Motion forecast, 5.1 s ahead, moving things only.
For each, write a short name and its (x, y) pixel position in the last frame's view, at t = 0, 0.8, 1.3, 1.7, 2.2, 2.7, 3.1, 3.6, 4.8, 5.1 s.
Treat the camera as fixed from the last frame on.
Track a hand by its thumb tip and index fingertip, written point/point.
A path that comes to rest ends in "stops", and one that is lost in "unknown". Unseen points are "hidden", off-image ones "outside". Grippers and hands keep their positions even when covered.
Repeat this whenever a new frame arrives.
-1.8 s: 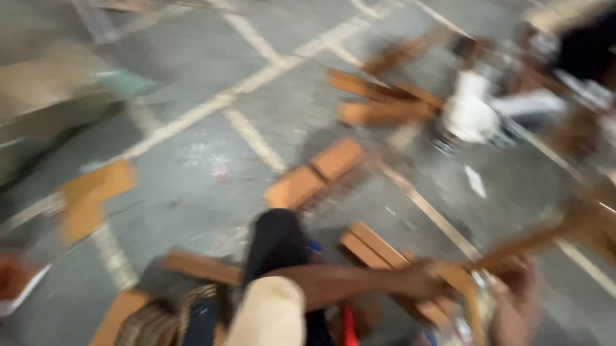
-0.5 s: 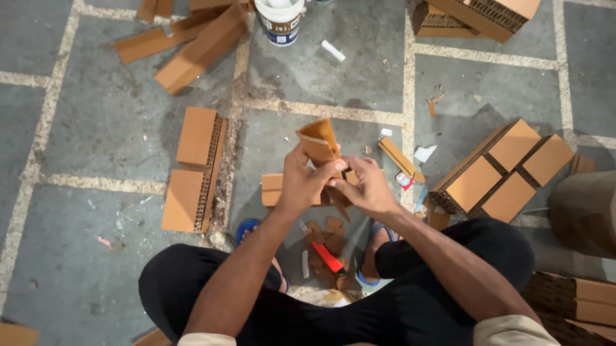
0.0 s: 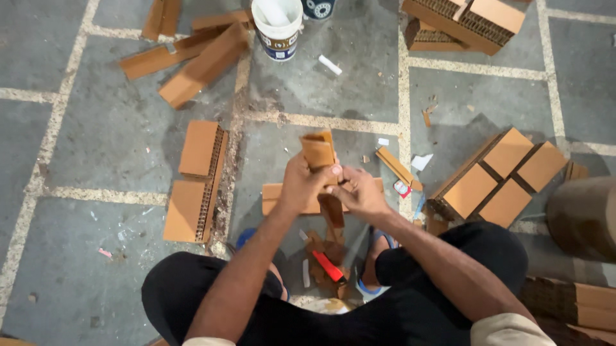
long folded cardboard edge strip: (324, 171) (348, 154) (315, 208) (321, 211) (319, 206) (320, 205) (323, 201) (315, 205) stops
long honeycomb cardboard block: (316, 201) (316, 201) (316, 201) (311, 177) (311, 165) (320, 152) (316, 157) (309, 174) (305, 167) (307, 160)
left hand: (336, 167)/(330, 151) (302, 191)/(297, 173) (289, 211)/(292, 208) (293, 209)/(294, 202) (292, 210)/(301, 189) (301, 209)/(306, 180) (305, 206)/(307, 177) (263, 207)/(247, 204) (309, 215)/(295, 181) (305, 210)/(308, 180)
right hand: (332, 186)/(330, 178) (349, 198)/(352, 179) (351, 213)/(346, 202) (353, 216)/(347, 201) (348, 216)/(340, 188) (339, 210)/(332, 177) (338, 213)/(332, 178) (356, 201)/(376, 191) (331, 218)/(342, 178) (333, 215)/(331, 179)

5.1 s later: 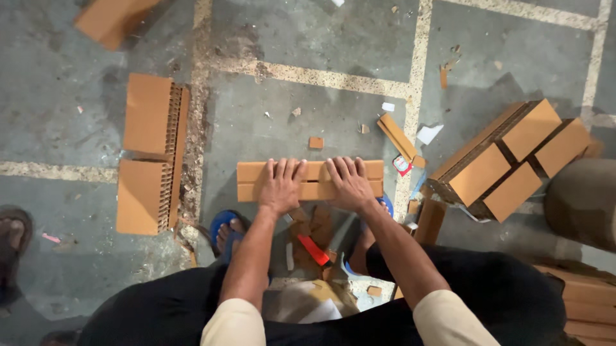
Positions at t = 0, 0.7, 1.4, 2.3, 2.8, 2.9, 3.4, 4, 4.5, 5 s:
left hand: (299, 191)/(303, 157) (303, 199)/(302, 157) (318, 193)/(304, 160) (282, 166)/(266, 158) (287, 161)/(268, 146) (315, 169)/(295, 144) (251, 163)/(219, 147) (244, 179)/(220, 161) (307, 203)/(298, 166) (284, 189)/(263, 153)
right hand: (330, 198)/(330, 157) (347, 196)/(353, 155) (332, 199)/(336, 157) (328, 198)/(331, 156) (331, 203)/(333, 159) (330, 202)/(333, 159) (328, 204)/(331, 161) (328, 207)/(331, 166) (327, 209)/(332, 165) (329, 204)/(336, 161)

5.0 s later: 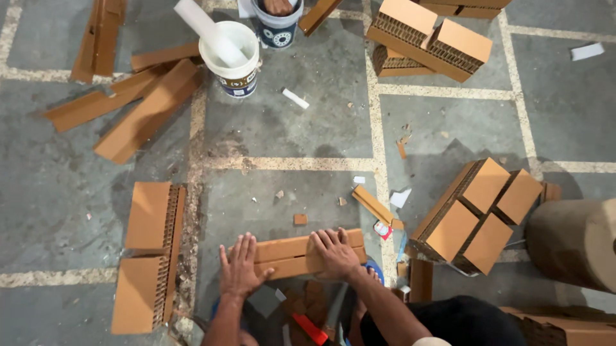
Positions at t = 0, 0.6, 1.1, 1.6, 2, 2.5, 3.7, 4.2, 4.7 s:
long folded cardboard edge strip: (298, 266) (296, 264) (292, 265) (293, 255) (286, 250) (289, 246) (289, 241) (290, 243) (297, 262)
long honeycomb cardboard block: (297, 254) (296, 252) (290, 253) (291, 243) (288, 264) (291, 260) (288, 255) (290, 256) (294, 250)
left hand: (273, 268)/(249, 236) (319, 269)/(300, 234) (260, 284)/(249, 244) (240, 276)/(219, 244) (239, 261)/(216, 246) (245, 249)/(223, 237) (224, 239)/(202, 238) (216, 240)/(220, 251) (218, 244)/(224, 245)
right hand: (318, 275)/(317, 232) (313, 272)/(312, 229) (310, 279)/(307, 234) (332, 256)/(352, 235) (350, 239)/(355, 245) (343, 234)/(359, 226) (337, 220)/(347, 211) (353, 215)/(356, 220) (362, 214)/(359, 218)

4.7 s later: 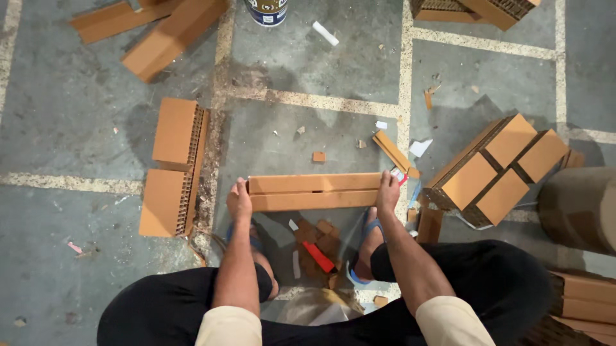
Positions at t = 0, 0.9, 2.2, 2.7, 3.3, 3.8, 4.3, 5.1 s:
left hand: (241, 174)/(246, 177) (313, 214)/(303, 174) (312, 207)/(297, 178) (308, 199)/(291, 177) (245, 176)/(242, 180) (314, 216)/(305, 174) stops
right hand: (387, 163)/(383, 167) (330, 210)/(333, 172) (320, 217)/(322, 176) (317, 216)/(321, 177) (318, 215)/(322, 175) (322, 213)/(325, 173) (329, 211)/(330, 177) (354, 214)/(353, 175)

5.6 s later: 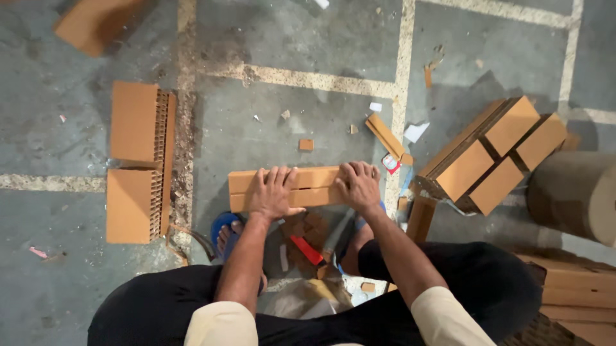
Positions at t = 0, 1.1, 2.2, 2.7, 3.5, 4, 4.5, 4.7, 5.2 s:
long folded cardboard edge strip: (304, 197) (305, 199) (305, 209) hidden hidden hidden hidden hidden (304, 185)
left hand: (304, 213)/(294, 170) (301, 194)/(296, 168) (234, 179)/(228, 182) (228, 179)/(218, 179) (281, 175)/(267, 159) (248, 175)/(224, 165) (234, 166)/(223, 168) (228, 164)/(231, 175) (223, 177)/(224, 184)
right hand: (338, 183)/(343, 169) (390, 163)/(400, 157) (363, 166)/(363, 167) (366, 172)/(377, 167) (308, 173)/(316, 154) (343, 170)/(354, 156) (361, 158)/(371, 151) (371, 151)/(370, 158) (379, 171)/(373, 174)

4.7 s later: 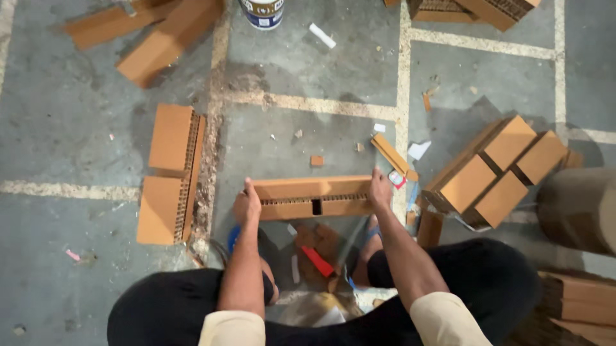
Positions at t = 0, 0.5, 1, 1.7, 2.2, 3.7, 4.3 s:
long folded cardboard edge strip: hidden (316, 199) (316, 195) (315, 191) (315, 190) (301, 193) (283, 180)
long honeycomb cardboard block: (314, 197) (314, 205) (316, 208) (315, 203) (313, 202) (302, 182) (286, 188)
left hand: (247, 181)/(249, 192) (242, 192)/(242, 200) (277, 188)/(263, 177) (308, 180)/(299, 166) (249, 179)/(235, 183) (265, 192)/(269, 188) (262, 192)/(281, 185)
right hand: (378, 167)/(378, 175) (387, 185)/(381, 190) (356, 184)/(368, 173) (318, 175)/(324, 158) (369, 173)/(379, 169) (357, 173)/(365, 169) (309, 209)/(314, 176)

